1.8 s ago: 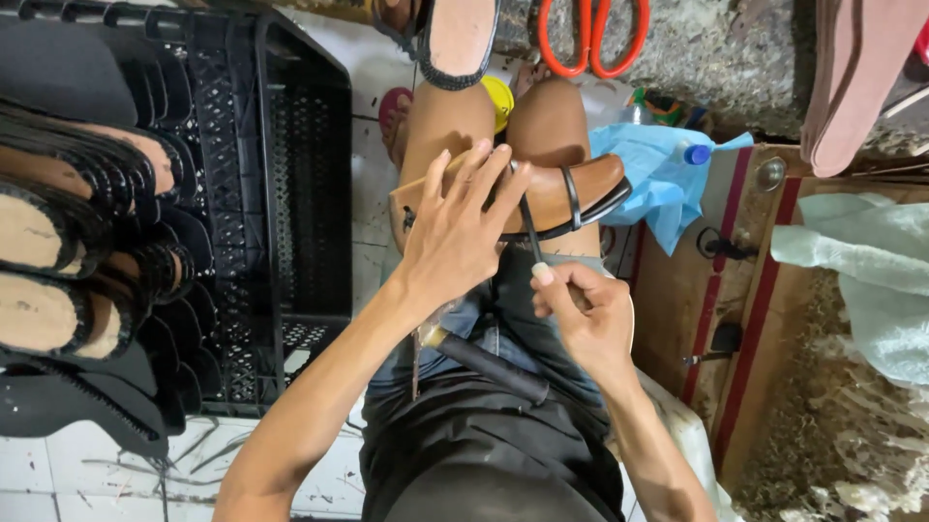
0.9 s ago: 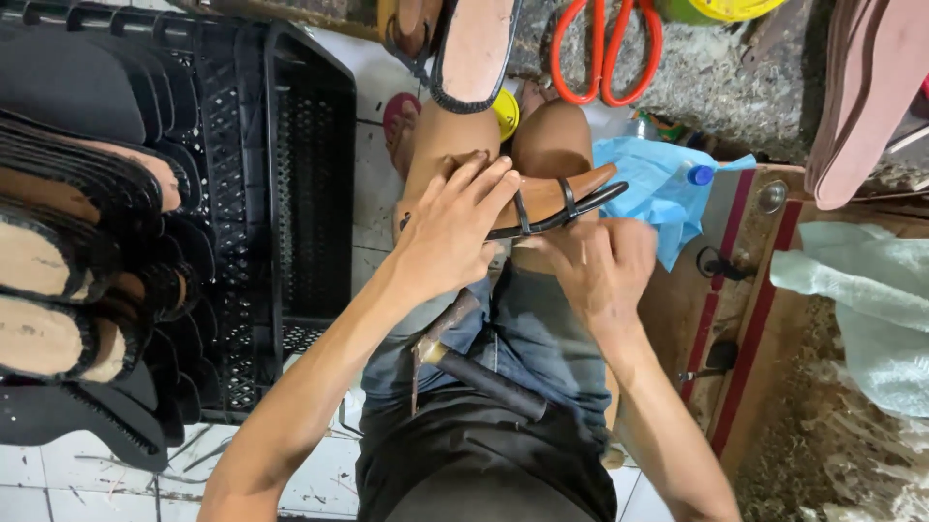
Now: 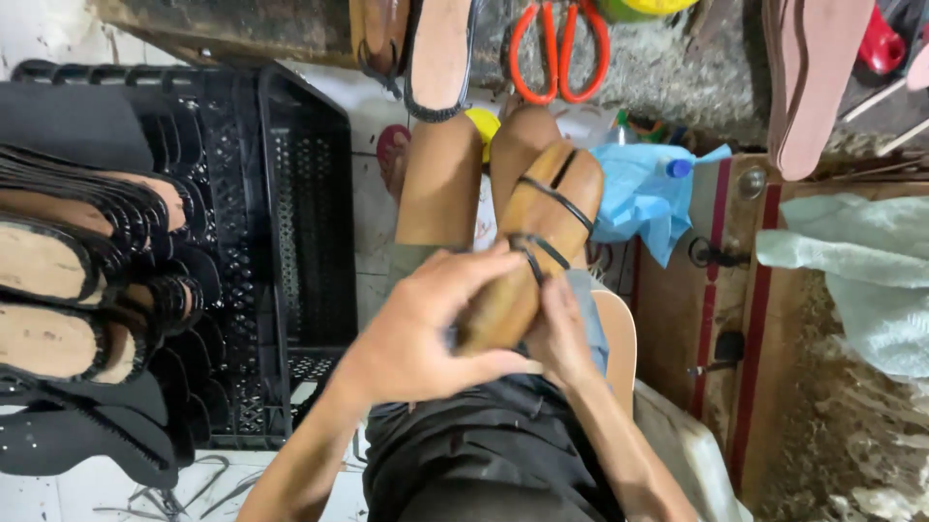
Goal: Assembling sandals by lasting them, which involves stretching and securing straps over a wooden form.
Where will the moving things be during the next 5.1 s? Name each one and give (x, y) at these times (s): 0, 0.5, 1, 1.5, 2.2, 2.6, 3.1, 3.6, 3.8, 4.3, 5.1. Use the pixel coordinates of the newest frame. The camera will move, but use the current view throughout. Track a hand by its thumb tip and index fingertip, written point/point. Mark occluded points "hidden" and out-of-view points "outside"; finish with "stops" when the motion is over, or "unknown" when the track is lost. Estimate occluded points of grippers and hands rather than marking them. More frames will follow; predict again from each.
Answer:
wooden last with black-strapped sandal: (531, 246) (486, 239) (496, 231) (507, 232) (500, 231) (504, 229) (504, 229) (504, 229) (504, 229) (504, 229) (475, 248)
black braided strap: hidden hidden hidden outside outside outside outside outside outside (664, 147) (598, 346)
left hand: (504, 339)/(512, 258) (439, 241)/(394, 214) (507, 270)/(489, 213) (515, 267)/(492, 204) (515, 227)/(501, 173) outside outside outside outside (685, 70)/(644, 103) (442, 248)/(485, 231)
right hand: (552, 280)/(522, 253) (586, 250)/(573, 206) (541, 221)/(553, 217) (552, 218)/(561, 219) outside outside outside outside outside (635, 246)/(644, 235) (592, 316)/(546, 323)

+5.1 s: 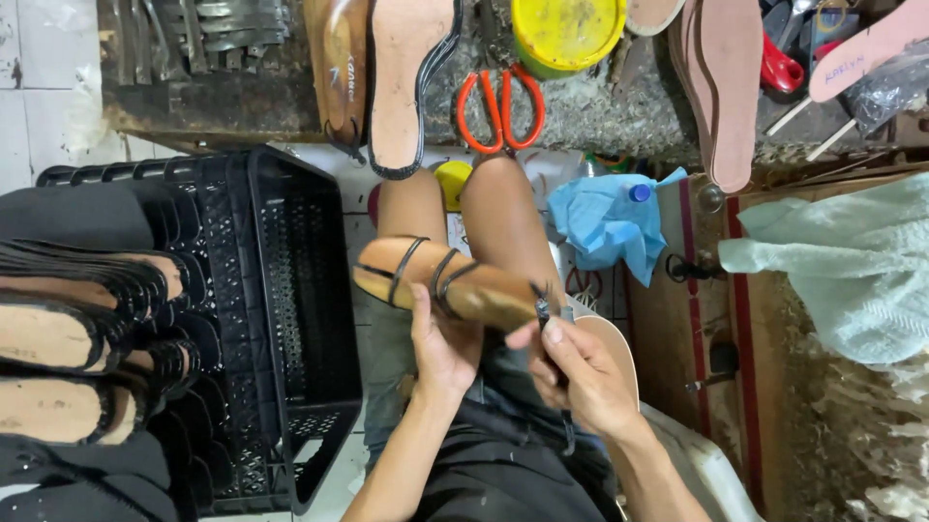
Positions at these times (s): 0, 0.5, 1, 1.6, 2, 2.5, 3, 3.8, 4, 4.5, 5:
wooden last with black-strapped sandal: (453, 284) (462, 246) (464, 251) (463, 250) (465, 249) (468, 246) (454, 234) (484, 402) (468, 408) (437, 434) (434, 441)
black braided strap: (552, 355) (534, 293) (509, 262) (510, 253) (513, 253) (507, 236) (510, 267) (502, 383) (491, 405) (453, 417) (441, 423)
left hand: (415, 285)/(457, 267) (476, 276)/(459, 230) (472, 268)/(478, 233) (477, 263)/(481, 233) (478, 253)/(508, 235) (467, 235)/(489, 219) (466, 251)/(474, 221) (485, 366)/(469, 318) (456, 369)/(440, 326) (409, 405)/(409, 361) (396, 414)/(406, 386)
right hand: (549, 330)/(511, 342) (545, 304)/(523, 303) (508, 279)/(509, 276) (506, 269)/(506, 274) (512, 273)/(525, 265) (504, 245)/(526, 242) (520, 316)/(520, 310) (519, 393)/(529, 406) (529, 426)/(531, 427) (506, 411)/(502, 411) (484, 401)/(482, 407)

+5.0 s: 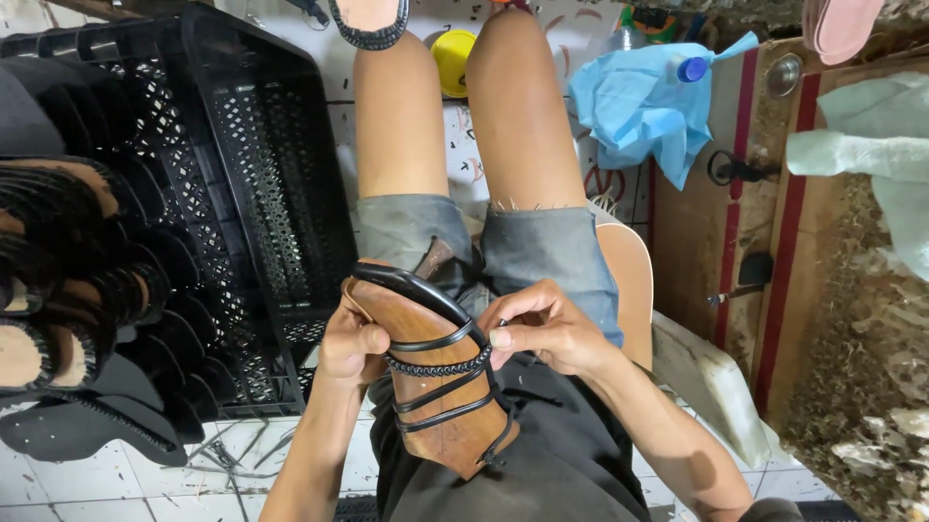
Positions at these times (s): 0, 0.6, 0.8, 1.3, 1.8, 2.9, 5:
wooden last with black-strapped sandal: (436, 370) (435, 421) (457, 355) (460, 168) (423, 133) (346, 131) (428, 89)
black braided strap: (440, 367) (426, 464) (438, 365) (459, 155) (431, 105) hidden (428, 57)
cobbler's hammer with black grip: (440, 261) (440, 261) (440, 261) (440, 261) (551, 259) (533, 163) (623, 183)
left hand: (390, 347)/(402, 316) (407, 376)/(456, 299) (442, 277)/(435, 204) (427, 225)/(429, 142) (393, 162)/(401, 133) (396, 163)/(384, 116) (408, 141)/(418, 87)
right hand: (490, 338)/(488, 343) (511, 414)/(418, 362) (508, 361)/(500, 307) (469, 272)/(470, 263) (513, 289)/(519, 227) (503, 181)/(539, 162) (602, 235)/(581, 272)

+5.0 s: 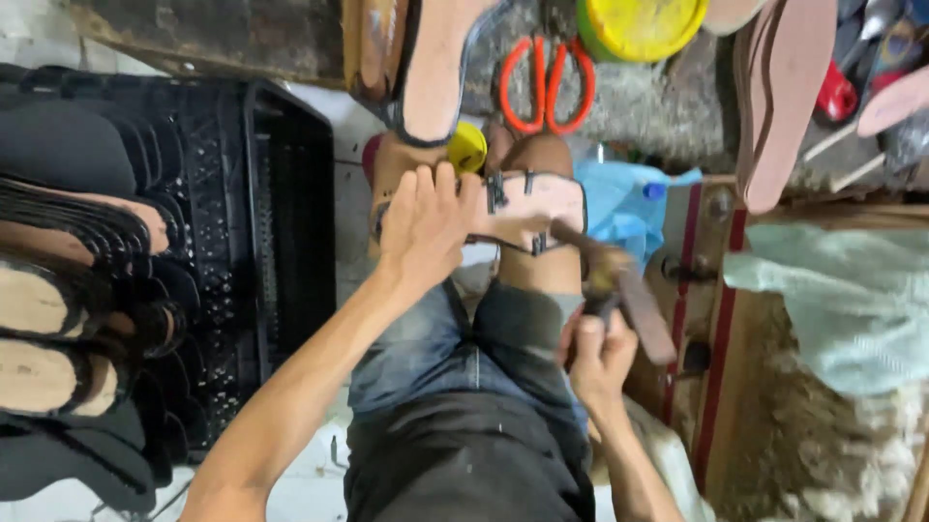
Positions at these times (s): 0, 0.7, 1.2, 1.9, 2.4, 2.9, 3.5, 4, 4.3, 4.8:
wooden last with black-strapped sandal: (491, 210) (504, 219) (453, 264) (442, 311) (379, 275) (515, 252) (510, 272) (472, 251) (471, 248) (482, 251)
black braided strap: (495, 190) (511, 204) (448, 236) (435, 248) (364, 255) (530, 245) (521, 273) (511, 263) (507, 258) (501, 252)
cobbler's hammer with black grip: (607, 283) (581, 297) (446, 388) stops
left hand: (432, 223)/(453, 187) (441, 214)/(463, 187) (412, 310)/(472, 263) (408, 369)/(465, 294) (424, 352)/(432, 267) (465, 235)/(509, 206) (445, 263)/(440, 244) outside outside (444, 209)/(452, 219)
right hand: (584, 320)/(564, 348) (549, 332)/(553, 352) (481, 369)/(472, 336) (456, 374)/(466, 345) (482, 374)/(500, 359) outside (534, 329)/(554, 345) (479, 262)/(492, 242) (483, 256)/(495, 239) (556, 265)/(577, 216)

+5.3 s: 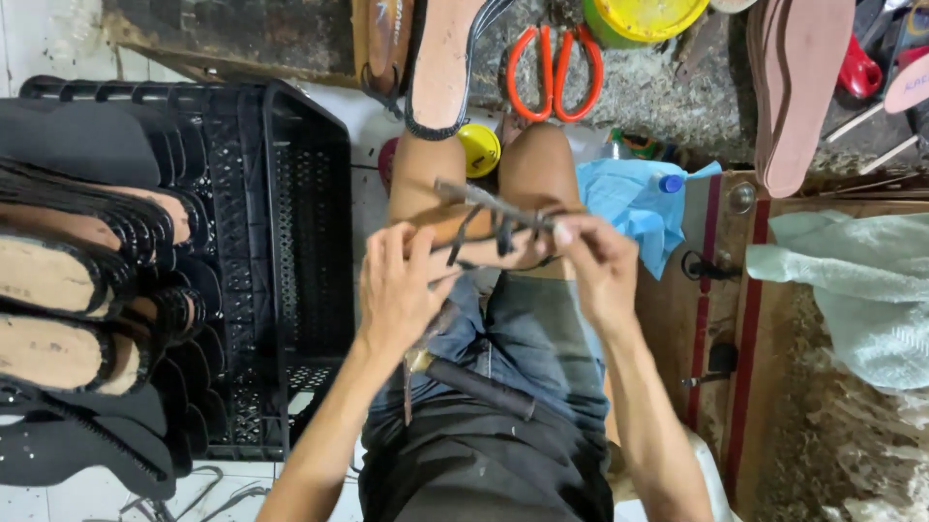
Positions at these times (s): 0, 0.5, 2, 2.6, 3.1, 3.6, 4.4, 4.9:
wooden last with black-strapped sandal: (472, 242) (498, 214) (492, 223) (495, 210) (499, 203) (499, 205) (488, 244) (554, 238)
black braided strap: (504, 236) (516, 195) (509, 197) (504, 185) (509, 179) (507, 179) (510, 238) hidden
cobbler's hammer with black grip: (462, 378) (462, 378) (462, 378) (584, 345) (622, 326) (569, 263) (462, 368) (462, 368)
metal shank strip: (493, 206) (484, 228) (487, 224) (480, 213) (485, 208) (480, 214) hidden hidden
pink insole: (804, 84) (804, 84) (804, 84) (804, 84) (804, 84) (804, 84) (804, 84) (848, 77)
left hand: (458, 278)/(432, 229) (458, 255)/(435, 192) (429, 219)/(426, 190) (428, 211)/(429, 197) (434, 216)/(427, 193) (435, 221)/(427, 198) (442, 282)/(431, 261) (616, 230)/(606, 215)
right hand: (557, 228)/(551, 224) (550, 221)/(545, 212) (485, 305)/(478, 289) (518, 353)/(513, 315) (547, 329)/(553, 292) (532, 290)/(531, 273) (696, 213)/(699, 214) (796, 149)/(814, 149)

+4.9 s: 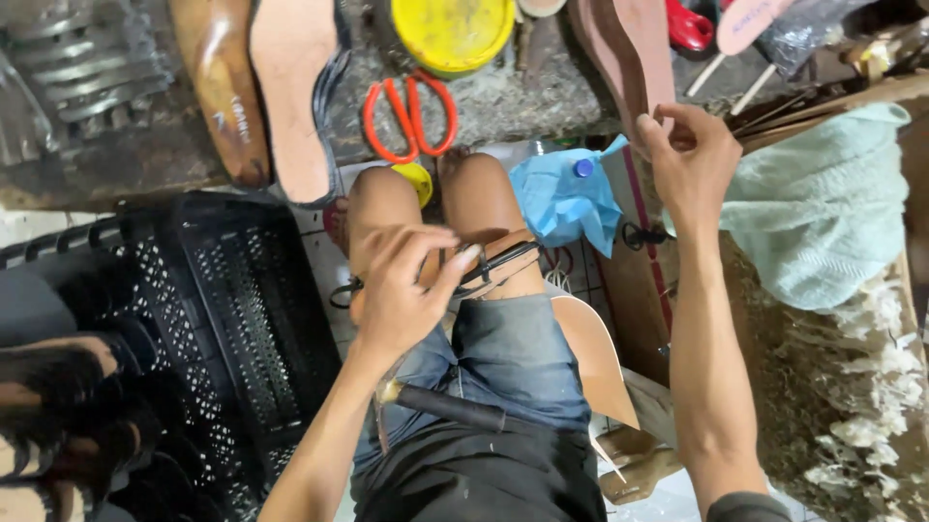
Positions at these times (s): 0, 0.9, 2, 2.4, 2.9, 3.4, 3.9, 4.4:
wooden last with black-strapped sandal: (450, 265) (409, 281) (409, 281) (391, 276) (372, 239) (375, 235) (379, 238) (371, 240)
black braided strap: hidden hidden (415, 275) (404, 263) (381, 226) stops
pink insole: (643, 51) (604, 192) (409, 391) (379, 219) (368, 271) (364, 267) (367, 265) (367, 258)
left hand: (471, 253)/(458, 242) (564, 264)/(541, 255) (364, 392)/(378, 354) (390, 331)/(347, 285) (353, 303)/(308, 255) (356, 306)/(310, 257) (351, 300)/(313, 259) (353, 291)/(336, 267)
right hand: (639, 120)/(654, 115) (546, 317)/(552, 298) (445, 398)/(437, 366) (433, 285)/(435, 221) (430, 277)/(411, 235) (426, 274)/(407, 232) (423, 273)/(406, 229) (380, 272)/(362, 224)

